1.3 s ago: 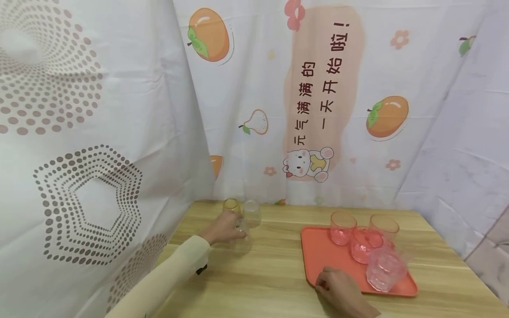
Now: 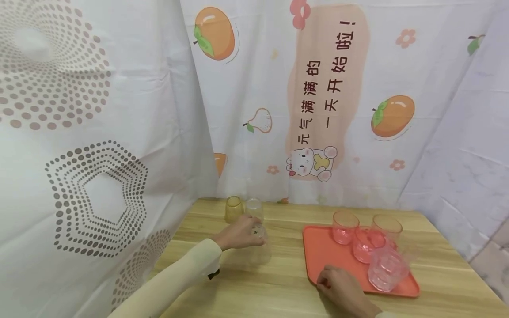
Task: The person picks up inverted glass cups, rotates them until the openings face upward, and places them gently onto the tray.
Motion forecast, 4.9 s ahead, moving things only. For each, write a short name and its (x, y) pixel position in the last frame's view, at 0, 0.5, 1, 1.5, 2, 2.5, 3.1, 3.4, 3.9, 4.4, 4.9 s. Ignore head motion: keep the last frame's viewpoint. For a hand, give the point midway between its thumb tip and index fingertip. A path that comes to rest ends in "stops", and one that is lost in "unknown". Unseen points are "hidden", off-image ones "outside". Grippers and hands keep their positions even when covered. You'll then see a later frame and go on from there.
clear glass cup: (259, 244) (266, 249) (275, 250) (280, 251) (285, 255) (290, 259) (296, 259) (304, 254) (314, 252) (323, 253) (331, 256)
left hand: (262, 235) (268, 240) (276, 245) (278, 249) (278, 254) (280, 261) (282, 268) (282, 269) (290, 275) (299, 278) (305, 282)
right hand: (318, 291) (317, 291) (307, 280) (300, 274) (302, 269) (303, 264) (309, 264) (315, 262) (323, 261) (332, 261) (341, 265)

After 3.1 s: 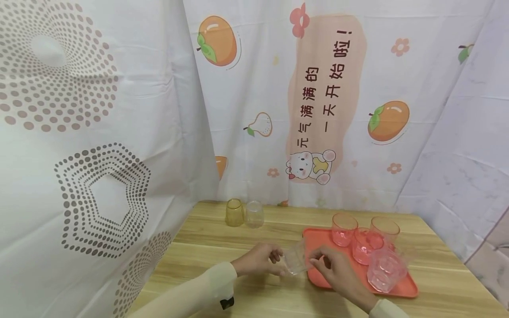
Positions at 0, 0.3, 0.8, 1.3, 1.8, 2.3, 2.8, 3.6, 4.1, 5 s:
clear glass cup: (297, 260) (305, 255) (314, 252) (323, 253) (330, 256) (341, 260) (348, 264) (352, 265) stops
left hand: (282, 268) (283, 270) (291, 276) (300, 278) (305, 282) stops
right hand: (310, 264) (315, 262) (323, 261) (331, 261) (340, 265) (349, 270) (354, 273) (355, 277) (353, 275) (327, 287)

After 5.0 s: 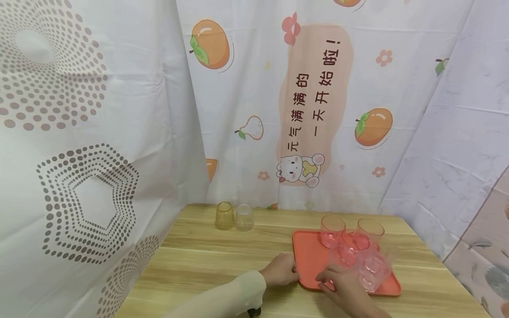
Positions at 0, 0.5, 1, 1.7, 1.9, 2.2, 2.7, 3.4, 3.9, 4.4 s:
left hand: (295, 283) (295, 283) (295, 282) (272, 255) (262, 243) (247, 226) (227, 208) (224, 210) stops
right hand: (317, 289) (308, 291) stops

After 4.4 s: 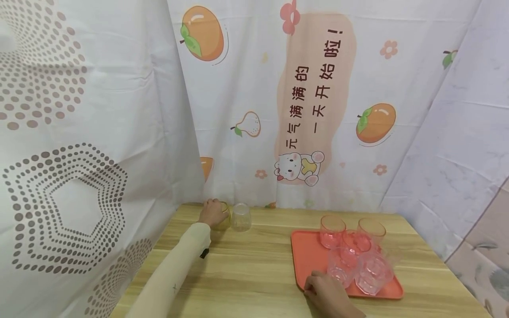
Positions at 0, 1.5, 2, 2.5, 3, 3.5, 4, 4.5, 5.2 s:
yellow glass cup: (222, 216) (214, 225) (219, 231) (227, 237) (233, 244) (241, 250) (247, 255) (253, 259) (262, 263)
left hand: (219, 212) (212, 220) (217, 229) (225, 232) (232, 236) (241, 241) (247, 244) (250, 248) (255, 255)
right hand: (305, 299) (306, 300) (307, 301) (307, 300) (307, 301) (307, 301) (307, 301) (307, 296) (298, 290)

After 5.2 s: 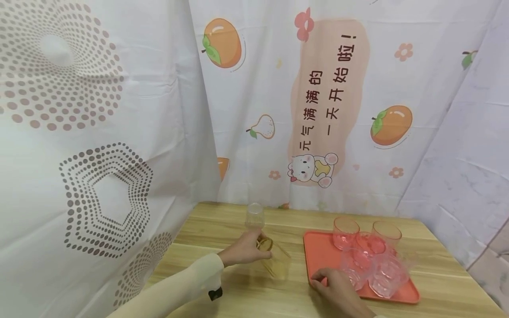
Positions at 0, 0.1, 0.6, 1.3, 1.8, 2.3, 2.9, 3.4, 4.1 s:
yellow glass cup: (274, 257) (275, 258) (281, 261) (286, 261) (290, 257) (302, 242) (307, 237) (315, 232) (318, 232)
left hand: (268, 251) (268, 251) (271, 253) (273, 258) (278, 263) (283, 274) (300, 283) (306, 286) (307, 286)
right hand: (310, 287) (309, 286) (302, 275) (300, 267) (302, 261) (311, 251) (314, 244) (319, 238) (321, 236)

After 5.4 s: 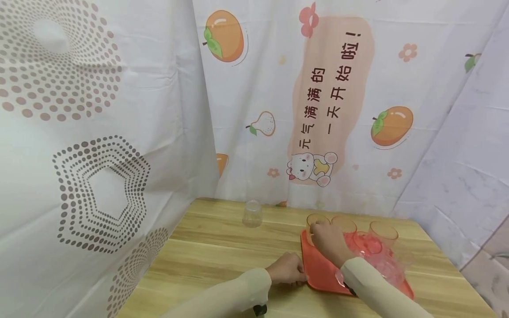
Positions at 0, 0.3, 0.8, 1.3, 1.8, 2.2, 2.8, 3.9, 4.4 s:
left hand: (305, 285) (304, 284) (304, 285) (304, 285) (303, 285) (303, 284) (286, 254) (250, 208) (251, 210)
right hand: (312, 238) (311, 245) (311, 259) (313, 274) (313, 285) (312, 289) stops

